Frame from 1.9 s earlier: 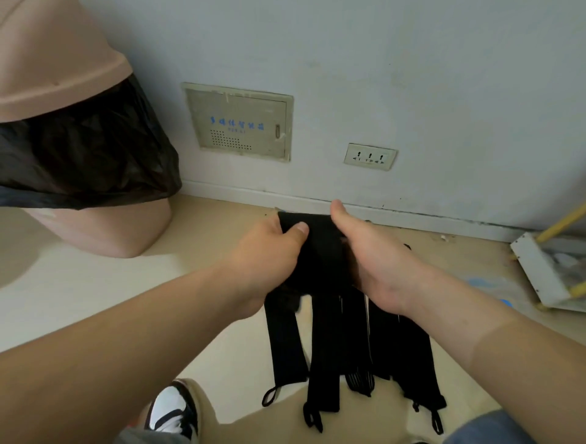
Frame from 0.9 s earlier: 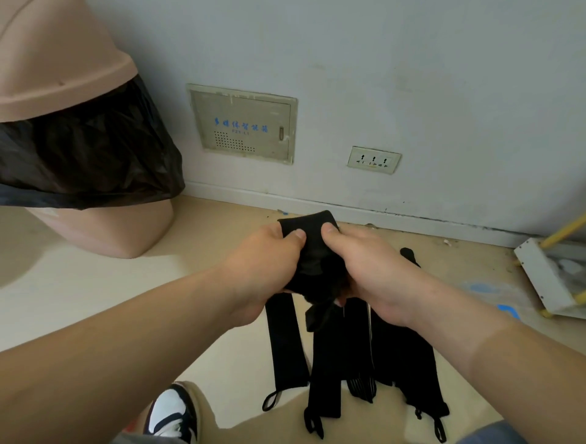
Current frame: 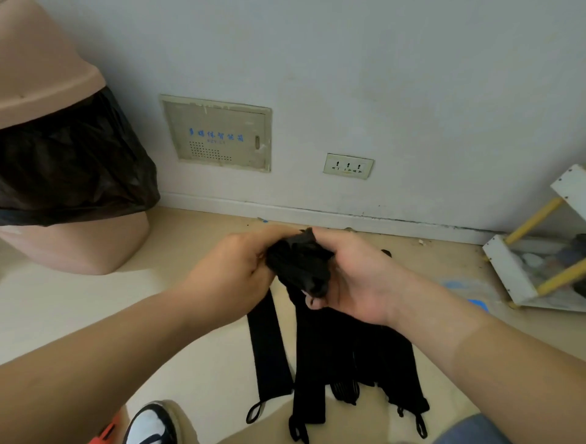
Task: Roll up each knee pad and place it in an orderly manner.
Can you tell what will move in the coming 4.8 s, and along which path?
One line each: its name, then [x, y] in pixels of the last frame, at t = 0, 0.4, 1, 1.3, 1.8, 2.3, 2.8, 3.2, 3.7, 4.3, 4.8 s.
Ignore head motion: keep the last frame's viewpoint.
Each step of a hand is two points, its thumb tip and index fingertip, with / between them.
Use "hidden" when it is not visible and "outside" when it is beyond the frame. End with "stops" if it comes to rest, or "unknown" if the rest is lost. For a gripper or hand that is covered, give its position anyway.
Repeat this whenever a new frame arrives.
black knee wrap with white lettering: [301, 265] [287, 276] [300, 279] [295, 288] [302, 292] [286, 295] [305, 297] [286, 292] [294, 302] [292, 279] [303, 299]
left hand: [263, 259]/[304, 238] [282, 238]/[291, 248] [285, 238]/[294, 250] [277, 232]/[298, 231] [269, 236]/[307, 220] [280, 236]/[298, 230] [297, 257]/[310, 247] [276, 242]/[282, 242] [280, 258]/[287, 249] [285, 244]/[301, 233] [292, 253]/[302, 231]
right hand: [309, 228]/[291, 252] [289, 248]/[280, 242] [305, 234]/[284, 242] [306, 237]/[291, 234] [305, 228]/[300, 214] [305, 227]/[298, 223] [298, 243]/[293, 238] [297, 248]/[283, 235] [291, 255]/[298, 243] [299, 226]/[281, 225] [300, 230]/[290, 236]

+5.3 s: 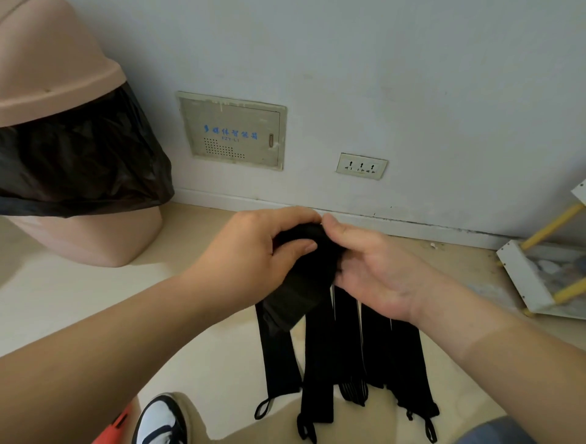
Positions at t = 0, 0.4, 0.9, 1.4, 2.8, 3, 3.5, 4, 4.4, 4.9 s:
black knee wrap with white lettering: [307, 272] [316, 290] [321, 263] [326, 283] [309, 276] [299, 283] [315, 270] [302, 280] [297, 289] [307, 276]
left hand: [307, 242]/[326, 227] [308, 227]/[317, 239] [313, 228]/[310, 225] [322, 232]/[323, 235] [308, 216]/[312, 232] [307, 218]/[307, 238] [306, 205]/[308, 216] [309, 239]/[307, 216] [294, 216]/[317, 245] [305, 217]/[309, 227]
right hand: [321, 222]/[292, 230] [315, 233]/[312, 232] [328, 208]/[291, 226] [320, 228]/[321, 218] [316, 237]/[308, 229] [311, 256]/[306, 227] [322, 208]/[283, 224] [324, 213]/[280, 243] [304, 251]/[303, 238] [314, 213]/[296, 217]

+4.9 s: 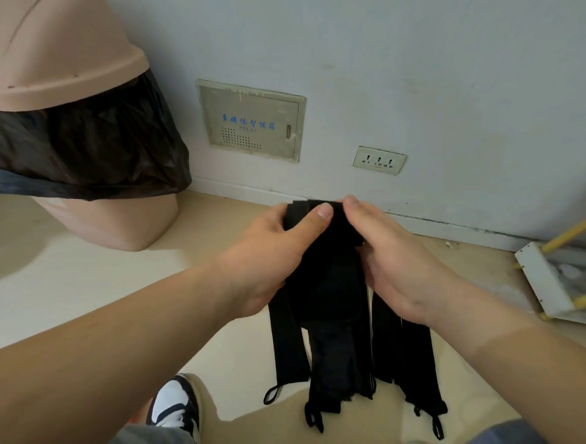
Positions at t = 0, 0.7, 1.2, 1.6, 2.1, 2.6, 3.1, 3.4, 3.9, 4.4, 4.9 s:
black knee wrap with white lettering: [327, 265] [327, 262] [317, 247] [318, 254] [337, 228] [343, 228] [356, 233] [354, 236] [347, 234] [338, 241] [369, 246]
left hand: [329, 207]/[330, 217] [334, 218]/[329, 205] [326, 212]/[323, 207] [341, 234]/[327, 213] [322, 230]/[315, 226] [317, 238]/[337, 217] [345, 304]/[356, 210] [306, 240]/[322, 209] [326, 229]/[328, 221] [316, 234]/[327, 241] [395, 287]/[381, 276]
right hand: [338, 203]/[318, 206] [342, 214]/[314, 234] [336, 253]/[325, 210] [335, 230]/[312, 237] [339, 245]/[338, 226] [318, 239]/[324, 226] [338, 227]/[330, 223] [345, 224]/[339, 226] [337, 220]/[330, 223] [336, 241]/[326, 236] [348, 241]/[355, 250]

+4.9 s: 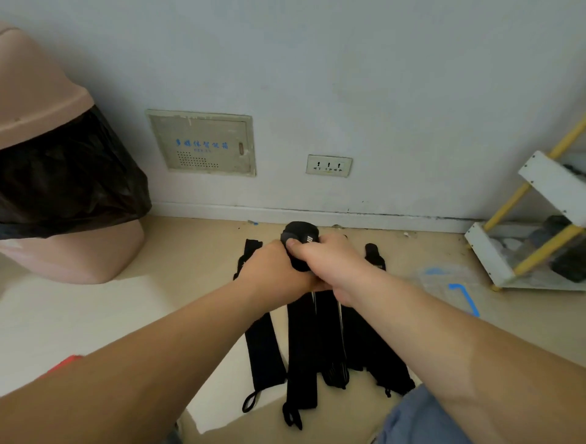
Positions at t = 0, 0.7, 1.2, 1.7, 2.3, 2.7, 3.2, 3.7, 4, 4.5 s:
black knee wrap with white lettering: [300, 243] [254, 265] [205, 316] [216, 331] [204, 337] stops
black knee wrap with XTEP logo: [260, 328] [260, 328] [260, 328] [260, 328] [257, 315] [267, 325] [265, 370] [273, 355] [260, 319] [271, 268]
left hand: [325, 275]/[313, 267] [249, 283]/[238, 280] [200, 325]/[195, 318] [207, 336]/[205, 324] [253, 343]/[244, 344] [269, 369]/[275, 366] [246, 331]/[255, 342] [262, 312]/[264, 313] [249, 267]/[249, 272] [267, 221]/[262, 231]
right hand: [283, 240]/[294, 248] [277, 239]/[278, 267] [226, 295]/[239, 305] [268, 325]/[276, 338] [270, 341]/[275, 347] [271, 316]/[280, 329] [276, 363]/[275, 359] [261, 293]/[261, 309] [254, 262]/[253, 272] [268, 198]/[264, 210]

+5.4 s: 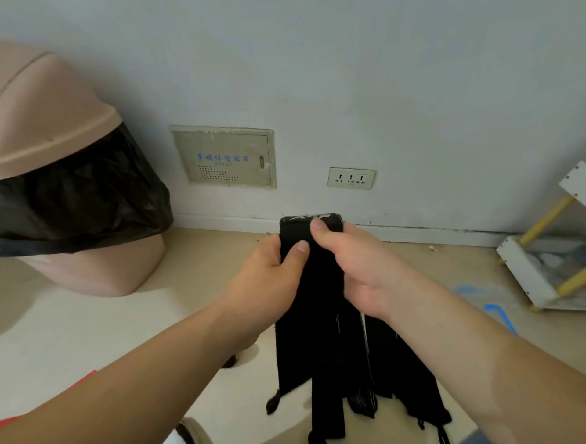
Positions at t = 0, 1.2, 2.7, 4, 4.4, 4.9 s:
black knee wrap with XTEP logo: [311, 293] [301, 258] [301, 267] [290, 312] [297, 294] [275, 315]
left hand: [302, 241]/[317, 247] [287, 225]/[302, 229] [284, 234]/[289, 246] [292, 244]/[302, 245] [275, 231]/[286, 235] [273, 229]/[285, 238]
right hand: [311, 225]/[298, 231] [305, 232]/[295, 235] [304, 241]/[306, 274] [310, 232]/[305, 253] [319, 227]/[317, 229] [308, 233]/[304, 234]

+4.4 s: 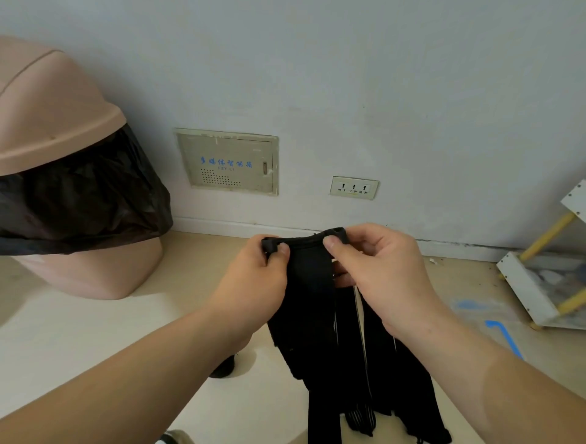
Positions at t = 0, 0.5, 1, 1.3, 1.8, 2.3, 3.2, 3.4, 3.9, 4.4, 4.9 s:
black knee wrap with XTEP logo: [302, 307] [279, 327] [314, 321] [308, 315] [305, 330] [301, 326] [308, 333] [306, 333] [301, 334] [317, 317] [292, 319]
left hand: [282, 240]/[293, 245] [280, 238]/[291, 247] [304, 259]/[291, 212] [299, 248]/[314, 237] [293, 230]/[299, 254] [298, 243]/[292, 239] [299, 239]/[321, 267] [303, 248]/[322, 254] [303, 255]/[316, 248] [306, 239]/[323, 253] [308, 256]/[305, 242]
right hand: [327, 238]/[326, 240] [317, 244]/[313, 245] [322, 247]/[315, 244] [320, 245]/[316, 242] [313, 250]/[309, 246] [302, 260]/[302, 251] [312, 266]/[299, 256] [316, 258]/[305, 251] [320, 239]/[304, 246] [324, 250]/[311, 235] [317, 235]/[301, 251]

